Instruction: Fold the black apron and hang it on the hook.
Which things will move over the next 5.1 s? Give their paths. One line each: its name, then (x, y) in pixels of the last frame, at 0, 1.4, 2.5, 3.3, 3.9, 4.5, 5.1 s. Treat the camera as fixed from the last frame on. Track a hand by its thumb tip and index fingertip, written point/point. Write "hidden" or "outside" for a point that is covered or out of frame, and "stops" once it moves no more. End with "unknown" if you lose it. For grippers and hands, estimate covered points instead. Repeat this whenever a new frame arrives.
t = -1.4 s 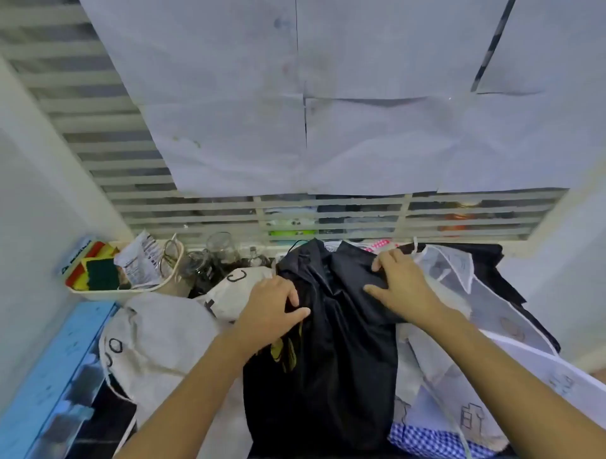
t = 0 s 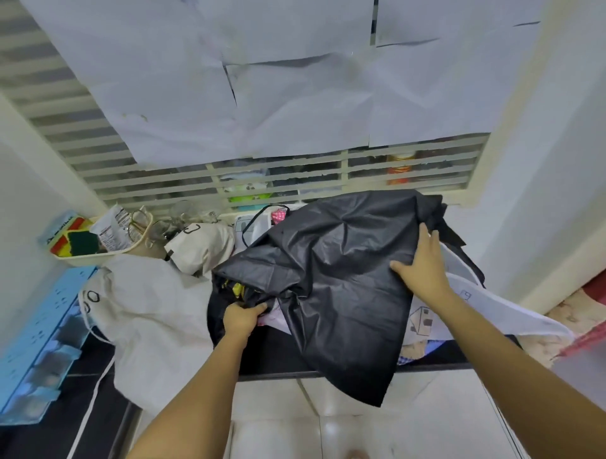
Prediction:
black apron with yellow print: (336, 279) outside outside outside (315, 365) (334, 261) (327, 285)
left hand: (269, 305)/(257, 311) (191, 438)/(215, 458) outside outside (191, 236)/(155, 249) (260, 185)/(252, 187) (250, 248)/(248, 234)
right hand: (389, 262)/(422, 226) (401, 352)/(395, 365) (400, 296)/(380, 308) (402, 296)/(379, 308) (454, 248)/(444, 246) (421, 151)/(424, 142) (290, 344)/(305, 305)

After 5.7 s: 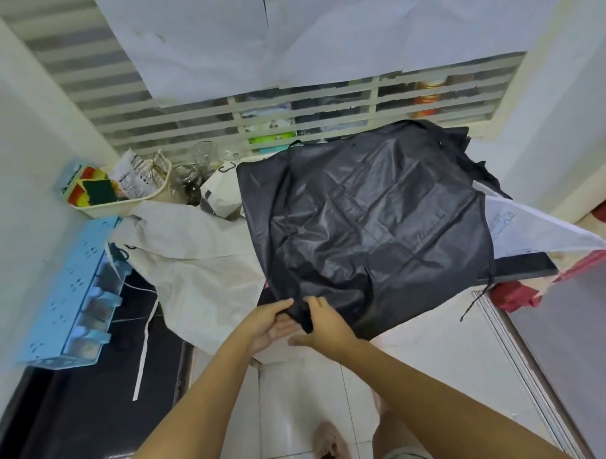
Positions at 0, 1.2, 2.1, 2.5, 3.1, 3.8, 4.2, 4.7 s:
black apron with yellow print: (365, 227) (387, 210) (414, 175) (409, 185) (394, 146) (387, 225) (362, 227) (364, 225)
left hand: (295, 302)/(299, 305) (176, 77)/(174, 74) (331, 153)/(327, 172) (331, 189)/(333, 204) (275, 124)/(281, 129) (271, 224)/(258, 221) (259, 203)/(252, 218) (237, 190)/(242, 200)
right hand: (291, 338)/(303, 304) (470, 277)/(444, 275) (436, 184)/(437, 180) (451, 264)/(479, 280) (536, 160)/(532, 162) (466, 262)/(495, 233) (397, 231)/(411, 194) (399, 227)/(406, 194)

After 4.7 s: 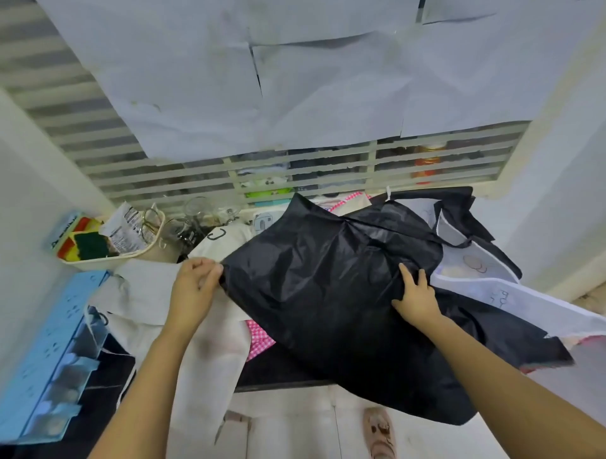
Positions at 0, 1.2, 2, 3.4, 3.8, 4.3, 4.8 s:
black apron with yellow print: (355, 303) (367, 316) (353, 320) (369, 311) (356, 303) (370, 307) (377, 293)
left hand: (218, 267)/(224, 276) (278, 308)/(292, 311) (220, 283)/(203, 291) (377, 235)/(368, 226) (363, 180)/(354, 190) (379, 251)/(378, 242) (363, 209)/(359, 208)
right hand: (395, 300)/(403, 263) (357, 271)/(330, 258) (371, 280)/(354, 279) (411, 291)/(413, 259) (410, 298)/(418, 293) (401, 259)/(411, 258) (458, 244)/(449, 244)

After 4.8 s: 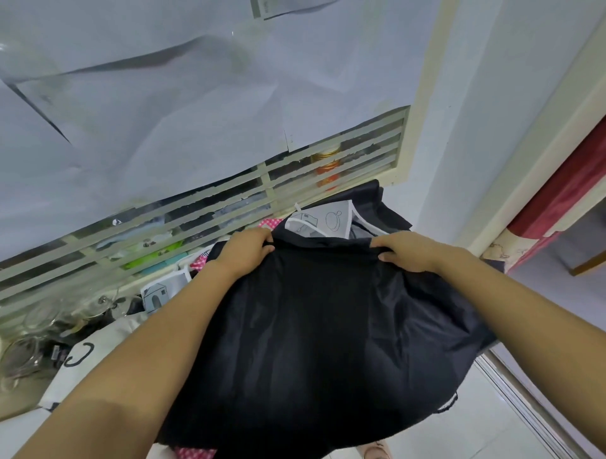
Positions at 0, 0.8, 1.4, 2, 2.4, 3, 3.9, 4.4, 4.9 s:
black apron with yellow print: (317, 341) (325, 323) (313, 322) (309, 341) (319, 344) (315, 351) (333, 354) (343, 348) (269, 412)
left hand: (273, 244)/(270, 243) (270, 239)/(265, 239) (219, 256)/(212, 260) (169, 311)/(141, 312) (157, 338)/(160, 331) (257, 424)/(236, 385) (351, 355)/(334, 320) (369, 348)/(329, 312) (195, 401)/(218, 390)
right hand: (382, 256)/(374, 257) (367, 253)/(377, 249) (325, 228)/(324, 221) (330, 245)/(331, 230) (344, 353)/(333, 311) (332, 378)/(320, 341) (457, 362)/(442, 341) (488, 332)/(492, 320) outside/(232, 447)

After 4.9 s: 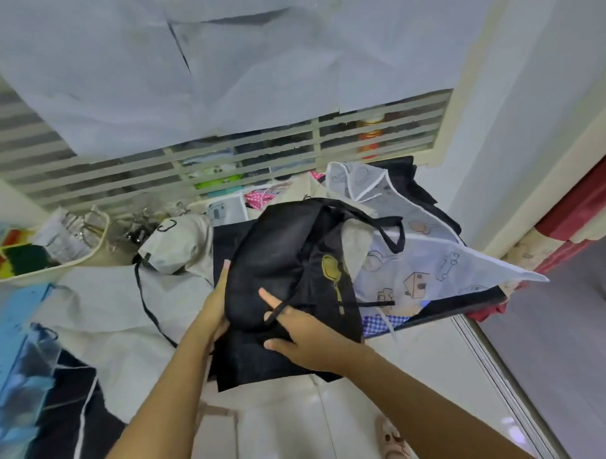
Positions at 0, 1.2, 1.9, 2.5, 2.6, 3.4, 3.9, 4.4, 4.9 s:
black apron with yellow print: (289, 289) (278, 302) (277, 299) (278, 296) (279, 299) (279, 298) (280, 297) (286, 299) (288, 299)
left hand: (237, 273)/(253, 276) (253, 357)/(238, 321) (247, 329)/(257, 282) (248, 328)/(256, 283) (249, 330)/(256, 283) (249, 333)/(255, 285) (250, 332)/(254, 286) (249, 338)/(264, 290) (248, 337)/(268, 294)
right hand: (267, 338)/(261, 293) (325, 342)/(320, 316) (328, 201)/(321, 207) (297, 199)/(316, 212) (312, 225)/(328, 229) (324, 213)/(321, 216) (313, 202)/(319, 211) (335, 225)/(335, 228) (343, 226)/(341, 230)

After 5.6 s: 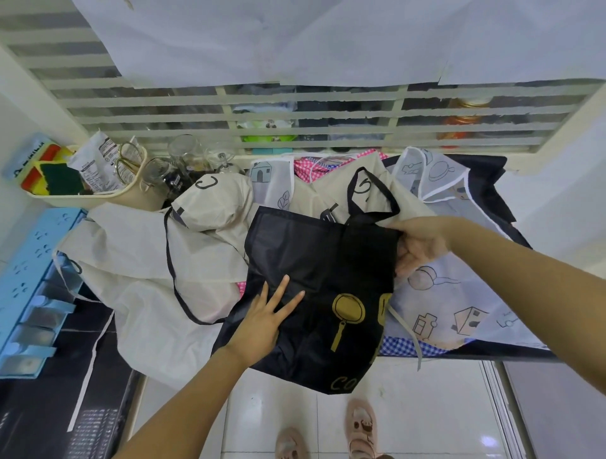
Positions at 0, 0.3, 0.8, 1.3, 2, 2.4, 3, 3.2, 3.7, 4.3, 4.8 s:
black apron with yellow print: (317, 295) (313, 298) (314, 297) (313, 299) (312, 297) (312, 309) (314, 312) (313, 312) (316, 311) (320, 315) (323, 328)
left hand: (274, 328)/(301, 291) (311, 343)/(302, 293) (309, 345)/(306, 295) (308, 345)/(305, 297) (303, 329)/(298, 289) (303, 406)/(312, 359) (285, 381)/(293, 337) (272, 389)/(269, 355) (231, 374)/(229, 382) (248, 348)/(261, 359) (168, 302)/(169, 306)
right hand: (376, 232)/(382, 253) (373, 237)/(364, 230) (352, 222)/(359, 231) (377, 172)/(370, 165) (339, 376)/(354, 378) (341, 369)/(345, 364) (348, 387)/(351, 361) (354, 378)/(353, 357) (362, 374)/(361, 353) (375, 373)/(371, 351) (389, 376)/(385, 354)

